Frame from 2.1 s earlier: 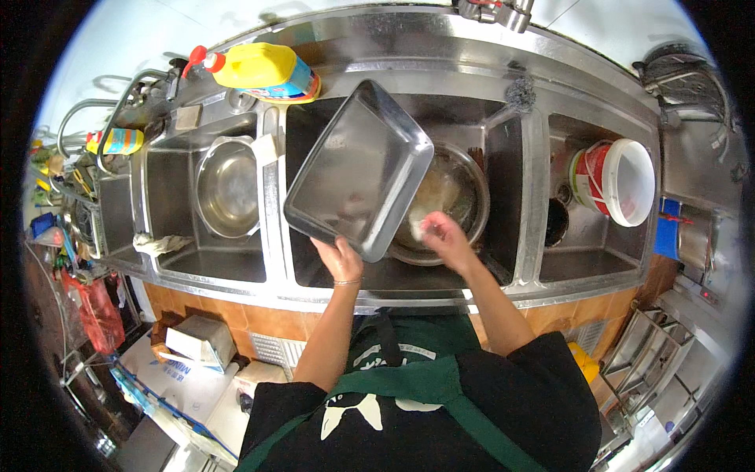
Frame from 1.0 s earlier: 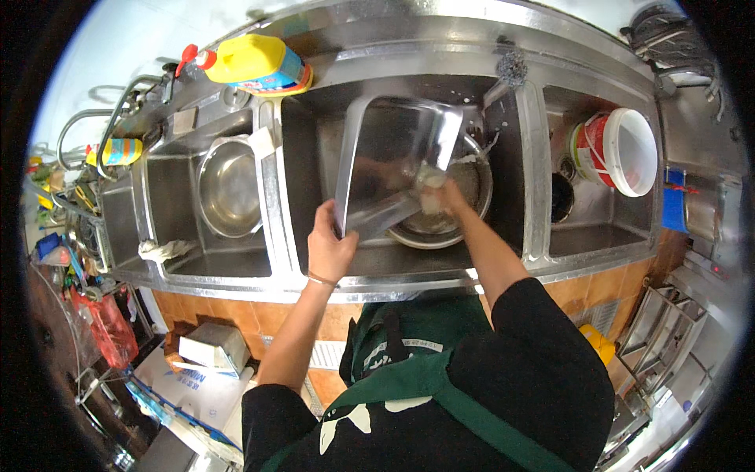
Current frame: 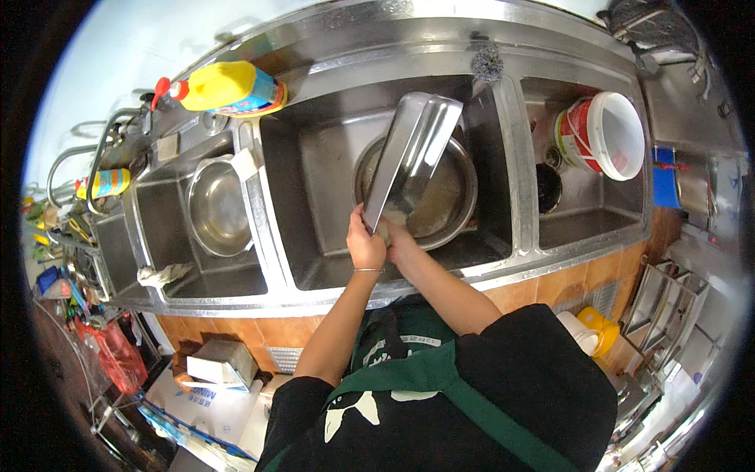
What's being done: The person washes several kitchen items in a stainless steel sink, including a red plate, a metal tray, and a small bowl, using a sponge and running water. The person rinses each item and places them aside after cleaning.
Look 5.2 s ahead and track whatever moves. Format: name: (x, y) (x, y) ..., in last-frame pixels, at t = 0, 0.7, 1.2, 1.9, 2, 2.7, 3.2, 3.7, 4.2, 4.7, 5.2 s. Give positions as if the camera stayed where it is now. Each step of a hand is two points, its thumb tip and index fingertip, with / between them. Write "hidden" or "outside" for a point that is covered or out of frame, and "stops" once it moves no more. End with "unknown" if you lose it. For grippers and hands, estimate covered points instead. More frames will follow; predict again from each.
rectangular stainless steel tray: (412, 160) (380, 156) (372, 164) (347, 156) (355, 156) (374, 158) (373, 186) (397, 191) (400, 191) (388, 192) (386, 197)
off-white dishcloth: (390, 225) (390, 225) (393, 214) (395, 225) (399, 219) (414, 220) (444, 193) (408, 181) (393, 173) (356, 181) (378, 167)
left hand: (370, 227)/(360, 206) (373, 234)/(368, 225) (366, 241)/(356, 227) (374, 223)/(370, 217) (373, 232)/(367, 224) (362, 234)/(331, 219) (339, 192)/(312, 160) (372, 161)/(342, 151) (381, 166)/(356, 150) (362, 181)/(334, 158) (373, 173)/(344, 151)
right hand: (375, 211)/(371, 211) (379, 218)/(384, 213) (385, 201)/(388, 200) (381, 220)/(384, 215) (384, 211)/(391, 205) (406, 208)/(412, 221) (434, 199)/(446, 204) (413, 176)/(411, 170) (380, 180)/(383, 164) (349, 187)/(347, 170) (374, 168)/(376, 167)

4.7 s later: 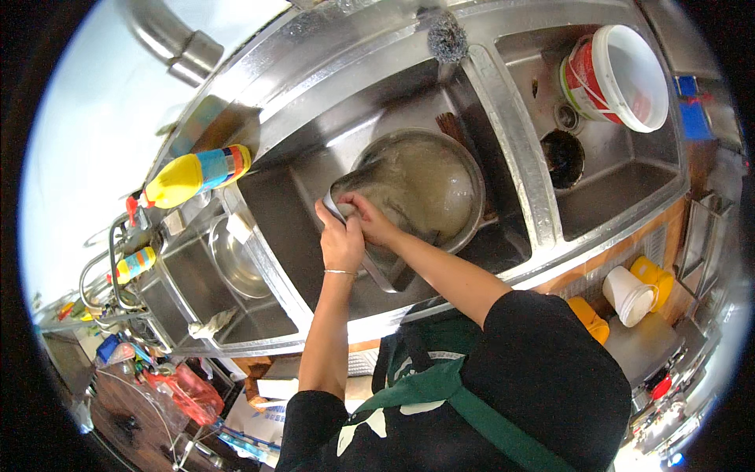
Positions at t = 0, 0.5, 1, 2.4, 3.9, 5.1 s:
rectangular stainless steel tray: (381, 218) (377, 228) (394, 213) (384, 217) (364, 237) (393, 218)
off-white dishcloth: (350, 210) (377, 179) (401, 223) (401, 251) (415, 197) (439, 242)
left hand: (350, 217)/(317, 199) (356, 207)/(322, 192) (359, 208)/(330, 198) (335, 214)/(318, 208) (280, 234)/(302, 268) (321, 242)/(349, 234)
right hand: (344, 219)/(338, 202) (373, 182)/(375, 180) (401, 261)/(400, 252) (401, 255)/(382, 244) (406, 191)/(405, 179) (434, 262)/(453, 227)

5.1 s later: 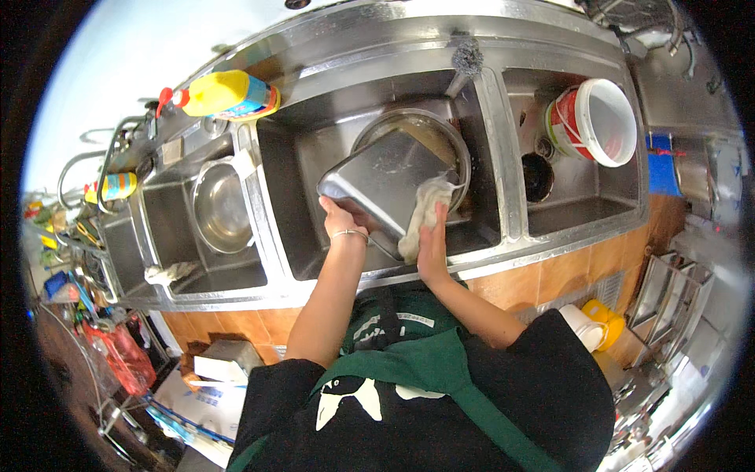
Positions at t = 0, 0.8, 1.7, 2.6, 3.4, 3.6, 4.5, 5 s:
rectangular stainless steel tray: (387, 189) (368, 197) (365, 194) (370, 186) (367, 184) (375, 191) (391, 173) (350, 192)
off-white dishcloth: (425, 212) (381, 166) (390, 162) (395, 220) (403, 193) (364, 175) (359, 150) (412, 133)
left hand: (318, 194)/(344, 194) (323, 176)/(342, 182) (319, 179)/(340, 191) (319, 170)/(341, 183) (320, 178)/(345, 190) (319, 187)/(345, 195) (344, 187)/(352, 185) (280, 203)/(287, 228)
right hand: (419, 227)/(439, 204) (370, 162)/(365, 146) (385, 153)/(384, 137) (390, 220)/(390, 208) (382, 219)/(390, 204) (352, 187)/(350, 164) (344, 190)/(340, 179) (396, 128)/(395, 125)

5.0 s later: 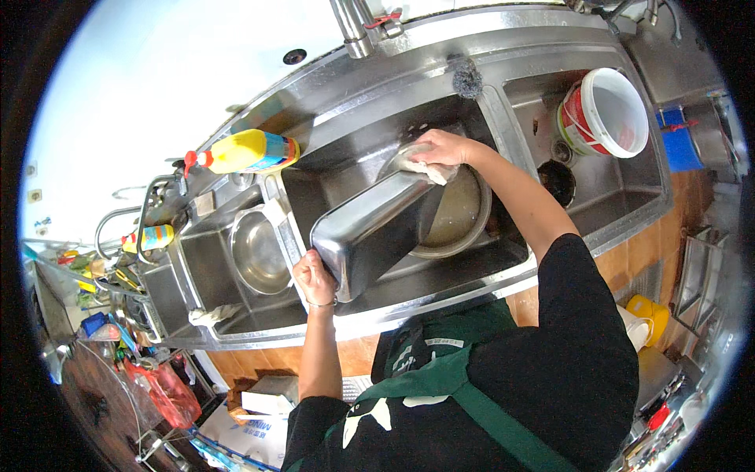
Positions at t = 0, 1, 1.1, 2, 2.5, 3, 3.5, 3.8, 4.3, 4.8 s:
rectangular stainless steel tray: (375, 230) (366, 197) (361, 189) (386, 243) (386, 229) (401, 211) (387, 212) (396, 203) (388, 214) (347, 279)
off-white dishcloth: (427, 165) (437, 151) (435, 177) (454, 209) (451, 202) (428, 199) (373, 167) (385, 218) (430, 216) hidden
left hand: (310, 248)/(320, 270) (294, 211)/(315, 215) (295, 211)/(316, 212) (298, 251)/(349, 255) (349, 273)/(329, 236) (396, 256)/(370, 214) (393, 254)/(362, 211) (383, 234)/(352, 207) (379, 247)/(347, 211) (328, 320)/(311, 298)
right hand: (411, 163)/(410, 159) (444, 134)/(424, 137) (439, 155)/(424, 162) (449, 196)/(440, 201) (457, 184)/(453, 194) (421, 194)/(429, 183) (365, 179)/(363, 177) (379, 233)/(374, 230) (432, 222)/(431, 211) (406, 212)/(407, 201)

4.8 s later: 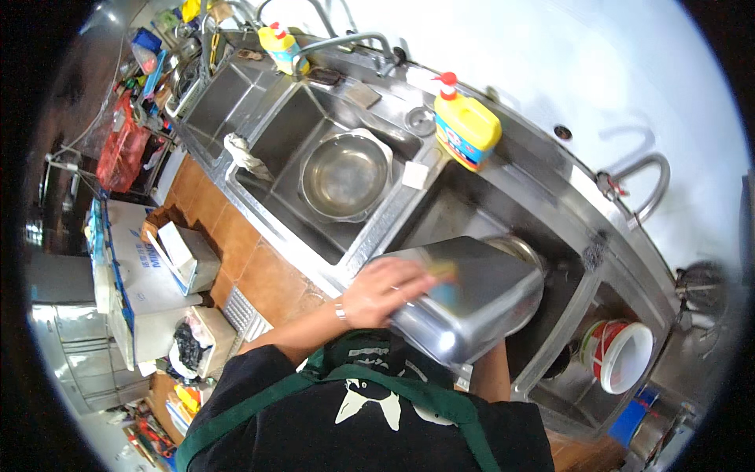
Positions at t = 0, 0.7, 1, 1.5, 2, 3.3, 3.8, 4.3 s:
rectangular stainless steel tray: (462, 295) (296, 149) (296, 145) (294, 155) (315, 154) (328, 148) (344, 148) (329, 176)
left hand: (401, 299)/(425, 278) (254, 160)/(259, 160) (254, 155)/(263, 151) (264, 161)/(275, 155) (276, 159)/(288, 168) (313, 160)/(327, 174) (314, 120)/(326, 129) (298, 142)/(312, 156)
right hand: (482, 280)/(486, 273) (367, 94)/(389, 69) (370, 92)/(388, 69) (333, 76)/(325, 87) (355, 138)/(365, 139) (344, 140)/(334, 127) (396, 169)/(400, 163) (381, 185)/(388, 180)

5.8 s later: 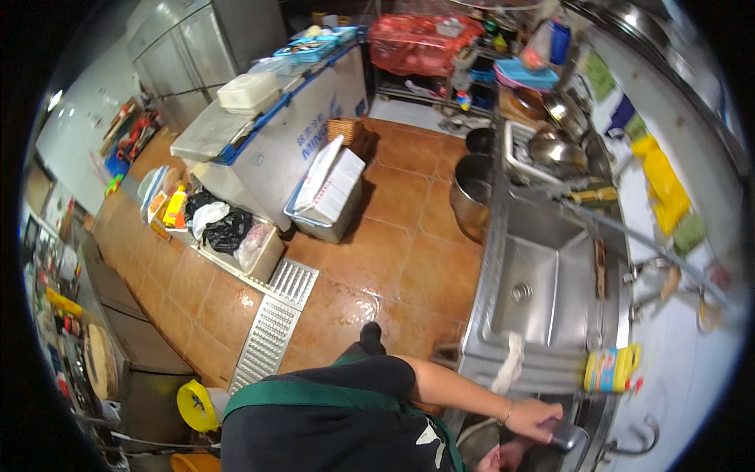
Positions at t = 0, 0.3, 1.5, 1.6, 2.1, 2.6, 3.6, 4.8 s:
rectangular stainless steel tray: (549, 446) (558, 352) (408, 38) (401, 35) (329, 24) (270, 51) hidden hidden
left hand: (544, 437)/(556, 419) (510, 331)/(561, 289) (396, 43)/(378, 34) (389, 40)/(373, 35) (326, 31)/(310, 31) (320, 84)/(307, 93) (434, 172)/(441, 175) (275, 362)/(264, 369)
right hand: (526, 418)/(517, 412) (524, 346)/(549, 363) (442, 50)/(436, 62) (435, 45)/(431, 57) (352, 29)/(347, 32) (276, 43)/(276, 46) (255, 34)/(260, 37) (234, 416)/(259, 435)

